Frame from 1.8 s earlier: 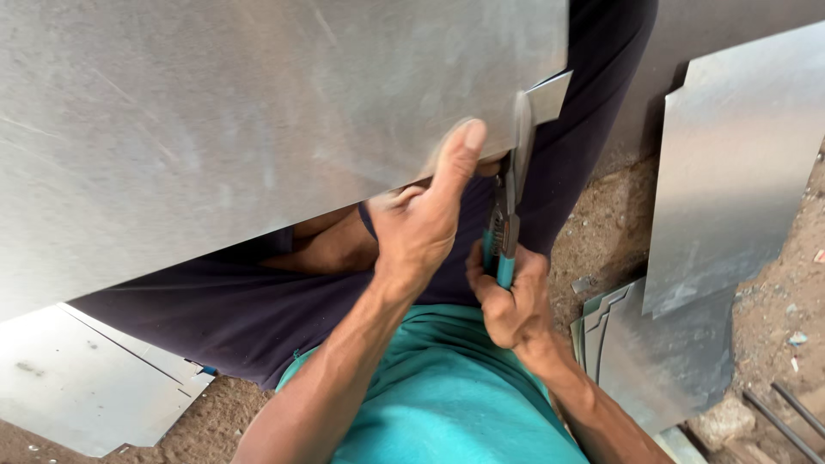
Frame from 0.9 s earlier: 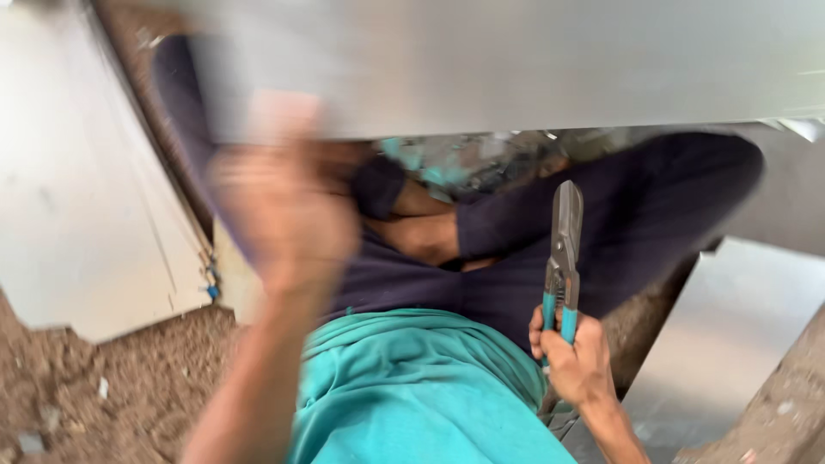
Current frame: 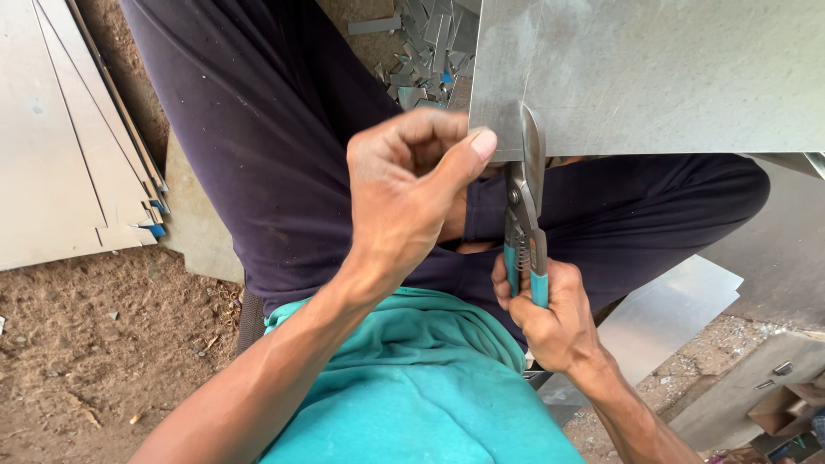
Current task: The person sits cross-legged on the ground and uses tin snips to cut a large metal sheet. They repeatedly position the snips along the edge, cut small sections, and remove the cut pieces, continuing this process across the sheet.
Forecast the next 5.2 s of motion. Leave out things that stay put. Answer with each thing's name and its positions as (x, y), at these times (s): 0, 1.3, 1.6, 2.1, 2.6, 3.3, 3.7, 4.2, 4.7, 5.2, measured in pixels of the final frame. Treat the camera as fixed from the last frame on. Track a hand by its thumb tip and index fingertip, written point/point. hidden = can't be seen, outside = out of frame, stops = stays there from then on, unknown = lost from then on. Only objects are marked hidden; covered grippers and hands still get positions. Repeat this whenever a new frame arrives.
tin snips with teal handles: (525, 213) (572, 234) (584, 234) (559, 252) (512, 208) (518, 206) (579, 264) (588, 251) (586, 250) (550, 260)
smudged metal sheet: (657, 75) (414, 79) (409, 48) (534, 61) (662, 82) (667, 84) (480, 48) (447, 73) (467, 57) outside
left hand: (486, 139)/(481, 143) (602, 172)/(592, 156) (613, 150)/(586, 135) (357, 35)/(351, 16) (493, 137)/(492, 132) (512, 87)/(490, 108) (554, 129)/(517, 168) (610, 188)/(598, 175) (634, 184)/(618, 165) (564, 212)/(546, 192)
right hand: (521, 301)/(501, 285) (532, 299)/(521, 288) (577, 298)/(573, 291) (536, 323)/(521, 315) (506, 320)/(474, 249) (516, 294)/(496, 287) (555, 339)/(533, 290) (556, 325)/(541, 273) (562, 294)/(555, 281) (534, 319)/(525, 313)

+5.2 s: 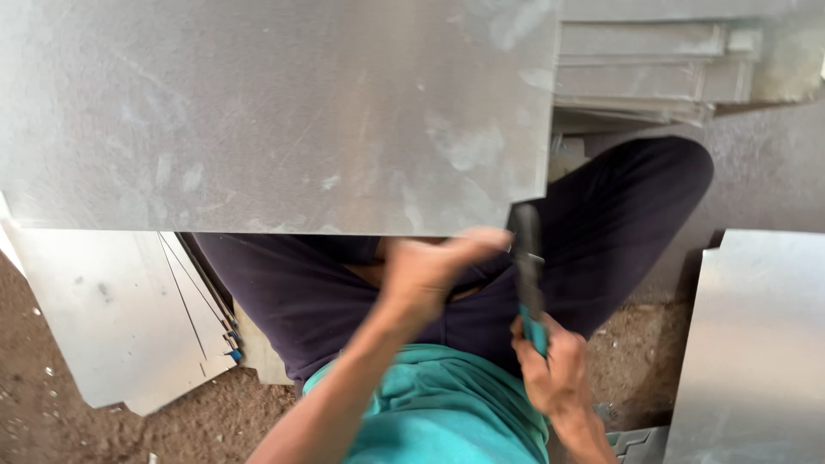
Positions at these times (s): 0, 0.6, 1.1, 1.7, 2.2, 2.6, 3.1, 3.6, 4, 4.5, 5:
tin snips with teal handles: (528, 277) (484, 255) (506, 241) (539, 253) (450, 237) (438, 217) (457, 217) (528, 254) (527, 243) (551, 275) (554, 276)
smudged metal sheet: (277, 116) (704, 261) (697, 294) stops
metal sheet with white printed marks: hidden outside outside outside (489, 31) (465, 60) (482, 66) (345, 127) (344, 134) (339, 127) (335, 115)
left hand: (485, 227)/(475, 214) (630, 366)/(593, 328) (581, 289)/(593, 267) (348, 115)/(301, 95) (342, 174)/(351, 161) (330, 174)/(342, 168) (300, 64)/(320, 129) (488, 186)/(491, 175) (499, 182)/(503, 170) (534, 139)/(493, 130) (179, 127)/(220, 142)
right hand: (524, 340)/(517, 335) (473, 319)/(467, 310) (497, 312)/(482, 307) (519, 320)/(507, 314) (471, 339)/(437, 286) (455, 317)/(425, 275) (485, 305)/(464, 297) (506, 352)/(486, 299) (513, 335)/(496, 296) (549, 309)/(548, 303) (548, 336)/(537, 330)

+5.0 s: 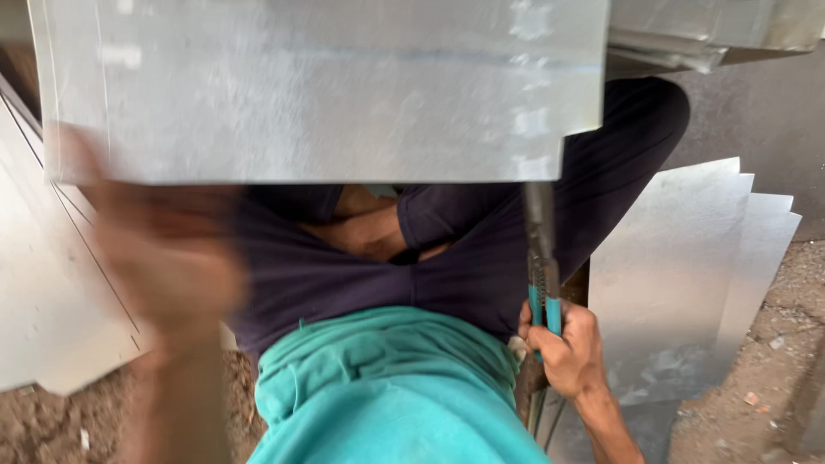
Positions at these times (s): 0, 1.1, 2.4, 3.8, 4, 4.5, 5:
tin snips with teal handles: (541, 264) (483, 217) (542, 217) (448, 240) (419, 216) (432, 207) (520, 240)
metal sheet with white printed marks: (316, 90) (437, 65) (367, 112) (385, 59) (373, 70) (350, 78) (347, 53)
left hand: (117, 103)/(173, 122) (391, 152)/(394, 156) (528, 157)/(532, 141) (313, 161)/(318, 136) (315, 160)/(330, 144) (309, 159)/(312, 146) (386, 119)/(382, 187)
right hand: (535, 325)/(523, 318) (488, 311)/(476, 308) (501, 299)/(489, 283) (461, 341)/(431, 290) (434, 330)/(402, 271) (448, 304)/(433, 301) (523, 323)/(495, 275)

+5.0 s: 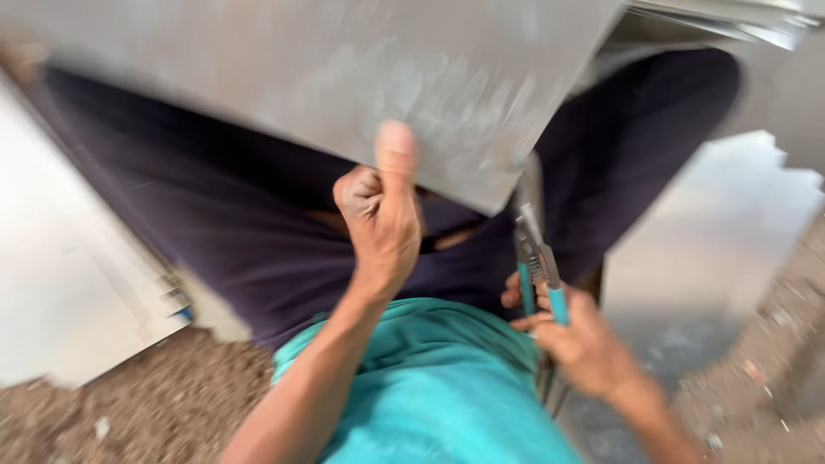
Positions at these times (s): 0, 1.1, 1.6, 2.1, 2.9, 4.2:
tin snips with teal handles: (534, 245) (554, 226) (517, 254) (464, 228) (469, 214) (544, 195)
metal sheet with white printed marks: (361, 71) (370, 96) (381, 94) (494, 80) (462, 94) (355, 109)
left hand: (398, 131)/(395, 199) (511, 122)/(504, 146) (252, 144)/(295, 155) (370, 166)/(381, 163) (350, 91)/(366, 136) (541, 126)/(531, 121)
right hand: (541, 329)/(509, 280) (570, 292)/(568, 283) (528, 319)/(523, 319) (478, 337)/(447, 279) (484, 301)/(474, 303) (511, 264)/(507, 259)

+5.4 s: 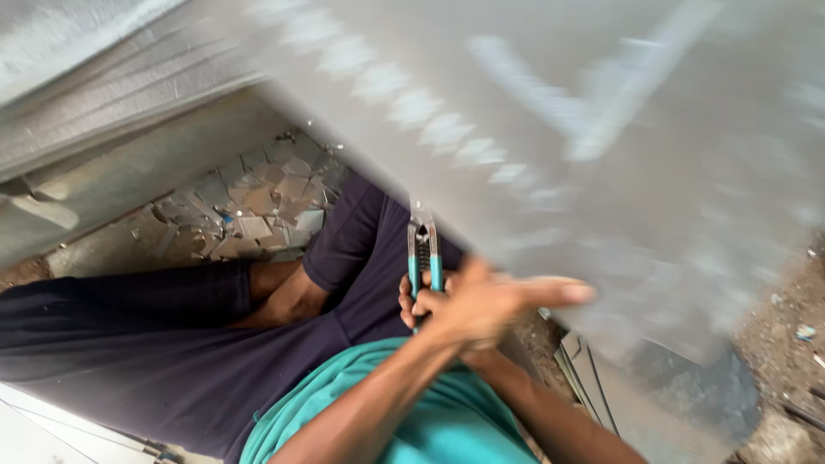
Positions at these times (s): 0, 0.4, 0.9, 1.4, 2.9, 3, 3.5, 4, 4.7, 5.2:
tin snips with teal handles: (423, 251) (423, 247) (426, 246) (433, 238) (288, 280) (291, 275) (310, 260) (419, 246) (406, 236) (412, 252)
metal sheet with white printed marks: (567, 135) (684, 190) (632, 166) stops
scratched metal sheet: (58, 32) (58, 32) (58, 32) (58, 32) (189, 127) (193, 131) (189, 129) (184, 239) (173, 238) (121, 238)
left hand: (573, 298)/(558, 282) (691, 350)/(667, 332) (481, 261)/(460, 233) (390, 241)/(369, 214) (127, 313)/(145, 295) (129, 310)/(146, 293) outside/(77, 277) (331, 216)/(340, 209) (318, 200)/(327, 190) (268, 237)/(267, 222)
right hand: (422, 291)/(417, 288) (420, 312)/(404, 308) (431, 305)/(415, 300) (439, 298)/(423, 291) (338, 365)/(307, 323) (342, 359)/(313, 323) (367, 329)/(357, 332) (434, 341)/(404, 297) (420, 304)/(418, 304) (445, 314)/(443, 310)

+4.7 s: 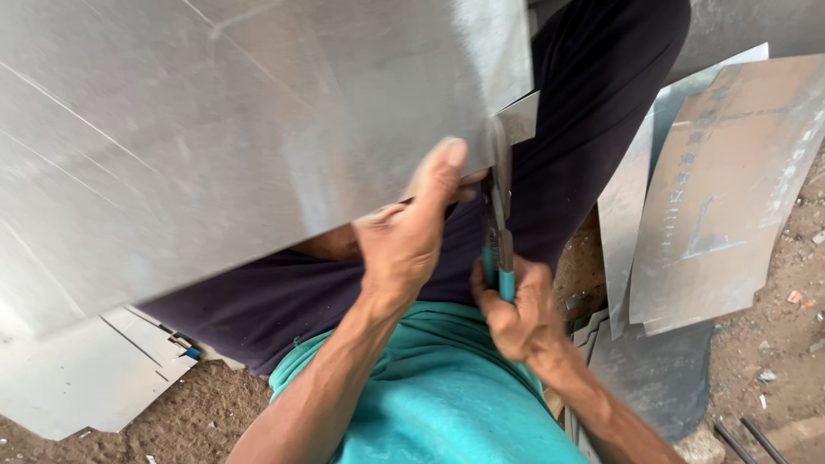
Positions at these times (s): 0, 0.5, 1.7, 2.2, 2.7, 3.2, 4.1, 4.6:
tin snips with teal handles: (499, 213) (496, 230) (407, 217) (499, 249) (497, 198) (511, 188) (501, 211) (381, 223)
scratched metal sheet: (251, 129) (164, 125) (293, 90) (286, 110) (249, 123) (245, 123) (182, 121) (274, 94)
left hand: (455, 148)/(452, 136) (386, 172)/(383, 153) (280, 214)/(295, 210) (260, 131)/(317, 193) (456, 132)/(456, 119) (465, 120)/(466, 109) (0, 264)/(45, 249) (250, 206)/(261, 189)
right hand: (493, 290)/(485, 287) (510, 307)/(507, 301) (435, 317)/(420, 307) (524, 331)/(492, 290) (470, 301)/(451, 236) (497, 261)/(489, 254) (516, 292)/(500, 288) (414, 333)/(381, 278)

